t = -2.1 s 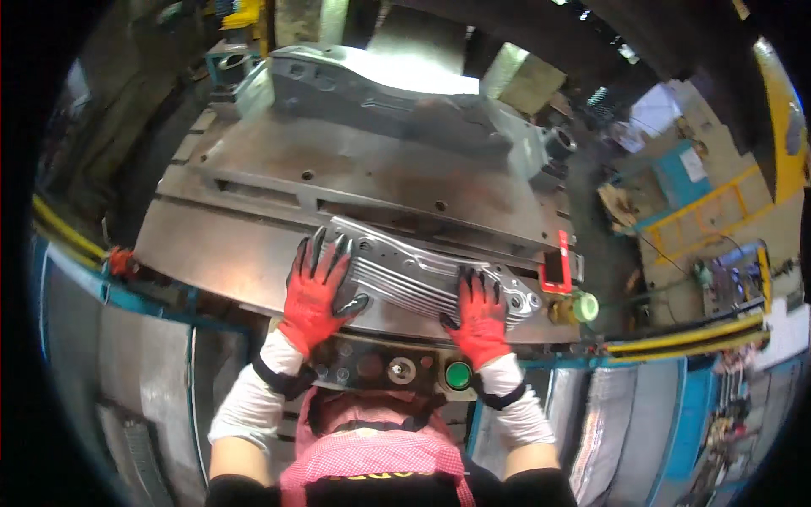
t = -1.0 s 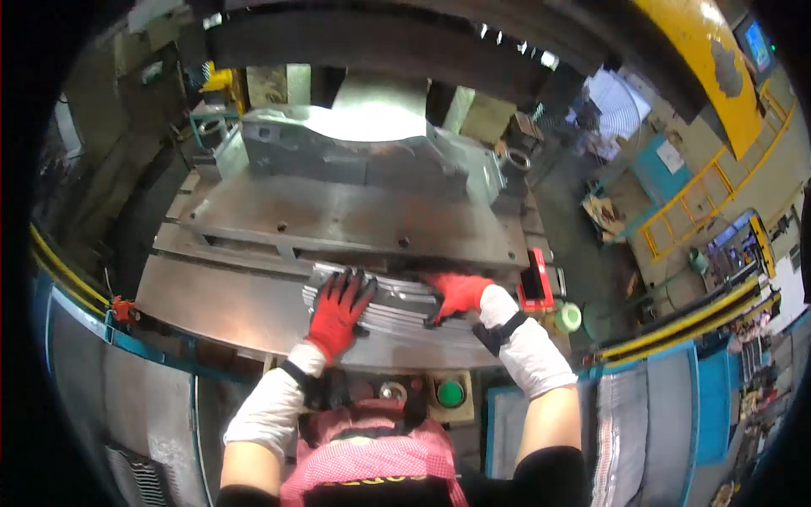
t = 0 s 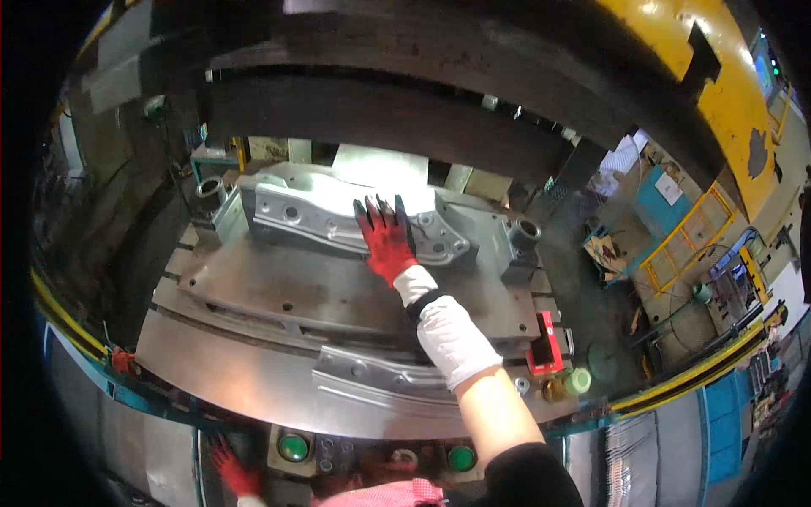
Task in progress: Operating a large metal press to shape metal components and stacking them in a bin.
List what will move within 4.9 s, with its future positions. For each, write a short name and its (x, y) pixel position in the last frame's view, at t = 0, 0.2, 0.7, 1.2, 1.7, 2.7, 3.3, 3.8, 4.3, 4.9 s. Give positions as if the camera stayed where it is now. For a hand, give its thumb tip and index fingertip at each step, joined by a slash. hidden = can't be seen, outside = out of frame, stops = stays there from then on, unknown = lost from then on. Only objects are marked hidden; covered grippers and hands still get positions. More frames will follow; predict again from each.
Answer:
stamped metal bracket: (361, 228) (365, 229) (360, 230) (360, 230) (360, 230) (360, 230) (360, 230) (361, 229) (294, 294) (248, 375)
left hand: (254, 454)/(219, 433) (267, 452)/(234, 432) (290, 441)/(273, 424) (296, 443)/(270, 419) (300, 442)/(268, 420) (288, 434)/(264, 416) (321, 361)/(316, 344) (380, 237)/(381, 205) (283, 282)/(291, 267) (238, 367)/(242, 353)
right hand: (369, 254)/(362, 200) (371, 272)/(369, 212) (519, 438)/(541, 436) (464, 456)/(480, 449) (459, 457)/(474, 449) (471, 458)/(485, 450) (434, 407)/(440, 354) (439, 411)/(441, 359) (443, 410)/(448, 359) (455, 405)/(444, 353)

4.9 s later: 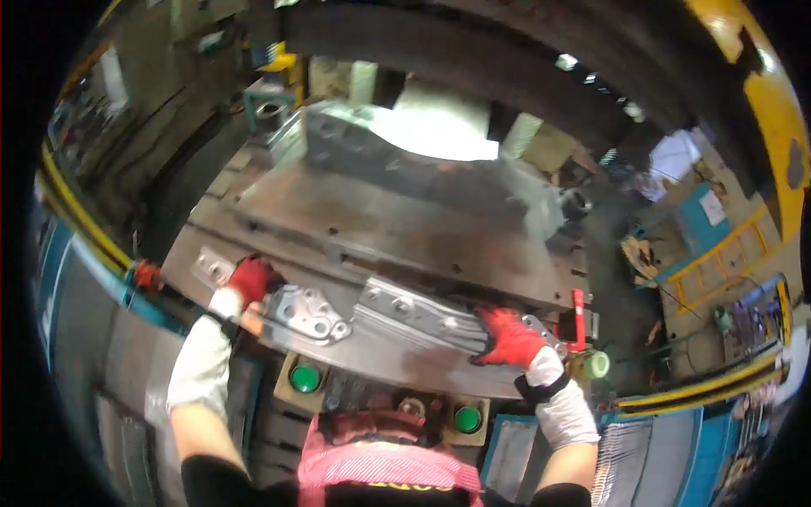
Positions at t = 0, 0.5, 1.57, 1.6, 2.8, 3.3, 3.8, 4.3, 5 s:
stamped metal bracket: (454, 322) (418, 166) (415, 171) (415, 171) (415, 171) (415, 171) (413, 169) (267, 278) (283, 299)
stamped metal bracket: hidden (452, 332) (452, 332) (452, 332) (452, 332) (452, 332) (452, 332) (452, 332) (435, 227)
left hand: (264, 291)/(271, 277) (257, 323)/(247, 292) (306, 379)/(283, 353) (306, 380)/(282, 353) (309, 377)/(280, 348) (276, 280)/(247, 247) (428, 164)/(443, 153) (262, 264)/(276, 254) (262, 299)/(258, 266)
right hand: (477, 361)/(477, 306) (421, 200)/(429, 146) (475, 429)/(489, 424) (472, 425)/(486, 419) (461, 418)/(485, 408) (521, 371)/(557, 341) (464, 371)/(467, 318) (476, 371)/(476, 315) (451, 266)/(456, 207)

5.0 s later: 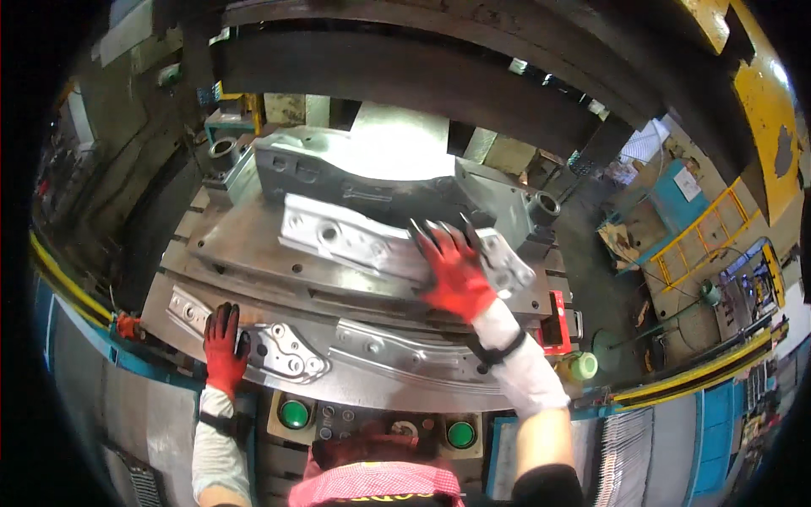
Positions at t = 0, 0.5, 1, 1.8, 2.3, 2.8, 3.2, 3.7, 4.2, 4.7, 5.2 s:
stamped metal bracket: (403, 252) (381, 197) (375, 193) (375, 193) (375, 193) (375, 193) (380, 196) (326, 241) (246, 334) stops
stamped metal bracket: (428, 359) (428, 359) (428, 359) (428, 359) (428, 359) (428, 359) (428, 359) (428, 359) (428, 359) (412, 248) (389, 192)
left hand: (243, 341)/(234, 309) (239, 394)/(213, 368) (298, 408)/(277, 388) (301, 413)/(266, 387) (298, 410)/(269, 385) (234, 366)/(204, 350) (381, 222)/(385, 180) (313, 226)/(329, 208) (237, 320)/(248, 308) (232, 335)/(220, 305) (235, 394)/(209, 370)
right hand: (422, 292)/(420, 233) (387, 229)/(386, 173) (514, 410)/(548, 404) (454, 437)/(480, 424) (454, 433)/(480, 424) (529, 405)/(564, 392) (454, 394)/(456, 341) (455, 395)/(460, 342) (460, 390)/(456, 336) (425, 289)/(429, 227) (387, 225)/(388, 169)

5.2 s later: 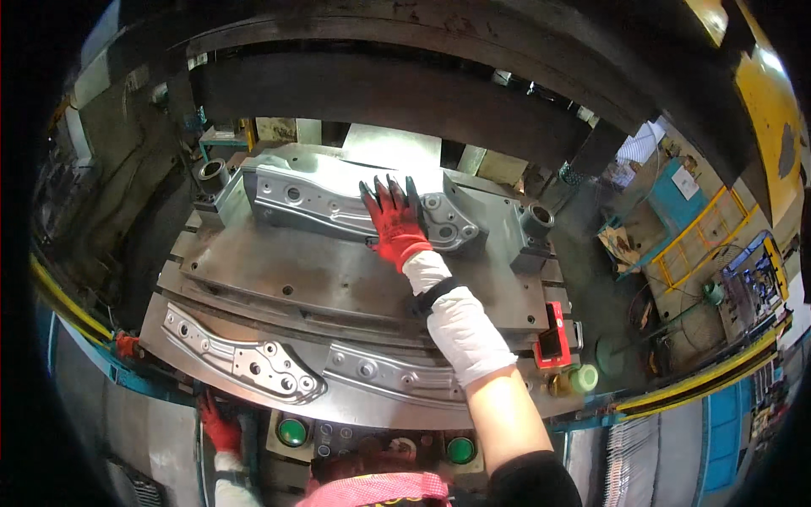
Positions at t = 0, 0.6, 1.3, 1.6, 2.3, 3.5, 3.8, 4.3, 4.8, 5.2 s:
stamped metal bracket: (364, 210) (364, 241) (364, 241) (364, 241) (364, 241) (222, 356) (241, 356) (234, 358) stops
stamped metal bracket: (421, 379) (421, 379) (421, 379) (421, 379) (421, 379) (421, 379) (413, 350) (353, 210) stops
left hand: (232, 415)/(204, 392) (297, 432)/(270, 408) (298, 433)/(264, 407) (297, 431)/(264, 405) (244, 369)/(212, 343) (221, 338)/(233, 324) (235, 354)/(235, 326) (207, 401)/(192, 377) (287, 432)/(264, 412) (295, 433)/(265, 409)
right hand: (367, 243)/(364, 186) (491, 437)/(518, 430) (453, 446)/(481, 431) (452, 444)/(479, 429) (505, 402)/(543, 375) (447, 407)/(444, 352) (442, 390)/(441, 329) (361, 239)/(358, 185) (444, 369)/(483, 332) (461, 447)/(487, 435)

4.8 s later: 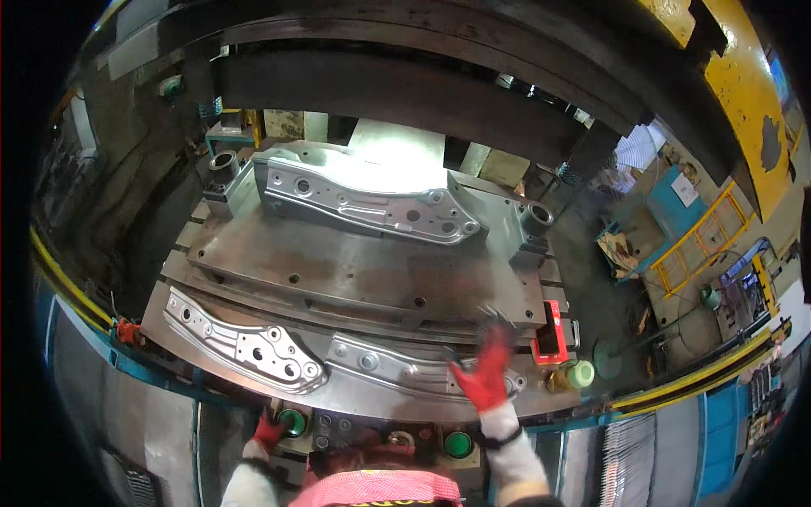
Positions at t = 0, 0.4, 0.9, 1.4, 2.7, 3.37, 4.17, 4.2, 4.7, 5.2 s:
stamped metal bracket: (371, 207) (371, 207) (371, 207) hidden (359, 215) (252, 332) (246, 340) stops
stamped metal bracket: (424, 373) (424, 373) (424, 373) (424, 373) (424, 373) (428, 364) (377, 208) stops
left hand: (289, 422)/(267, 401) (296, 423)/(268, 398) (302, 424)/(268, 396) (296, 421)/(269, 394) (365, 207)/(383, 192) (241, 332)/(253, 309) (239, 410)/(211, 385) (247, 410)/(217, 386) (299, 421)/(270, 394) (305, 424)/(268, 395)
right hand: (450, 363)/(490, 328) (460, 446)/(487, 436) (452, 448)/(487, 435) (449, 446)/(481, 433) (449, 406)/(447, 356) (458, 401)/(461, 348) (387, 235)/(383, 183) (387, 240)/(387, 186) (516, 428)/(542, 428) (453, 448)/(490, 435)

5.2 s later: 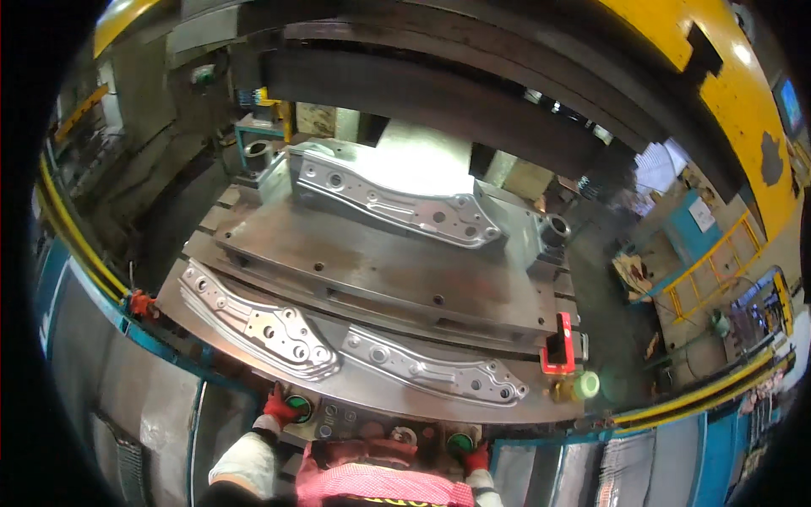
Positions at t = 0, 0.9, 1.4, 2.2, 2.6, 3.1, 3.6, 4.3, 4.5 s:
stamped metal bracket: (397, 204) (397, 204) (397, 204) (342, 246) (252, 321) stops
stamped metal bracket: (435, 371) (435, 371) (435, 371) (435, 371) (435, 371) (410, 228) (398, 208) stops
left hand: (306, 414)/(272, 383) (302, 412)/(272, 377) (240, 341)/(208, 316) (341, 234)/(363, 224) (237, 302)/(253, 290) (244, 318)/(237, 284) (238, 391)/(220, 368) (300, 414)/(272, 387) (301, 416)/(270, 388)
right hand: (452, 449)/(488, 439) (449, 447)/(487, 440) (508, 406)/(548, 384) (449, 404)/(453, 356) (450, 404)/(450, 354) (424, 267)/(431, 214) (401, 249)/(411, 195) (456, 449)/(480, 443) (452, 449)/(479, 442)

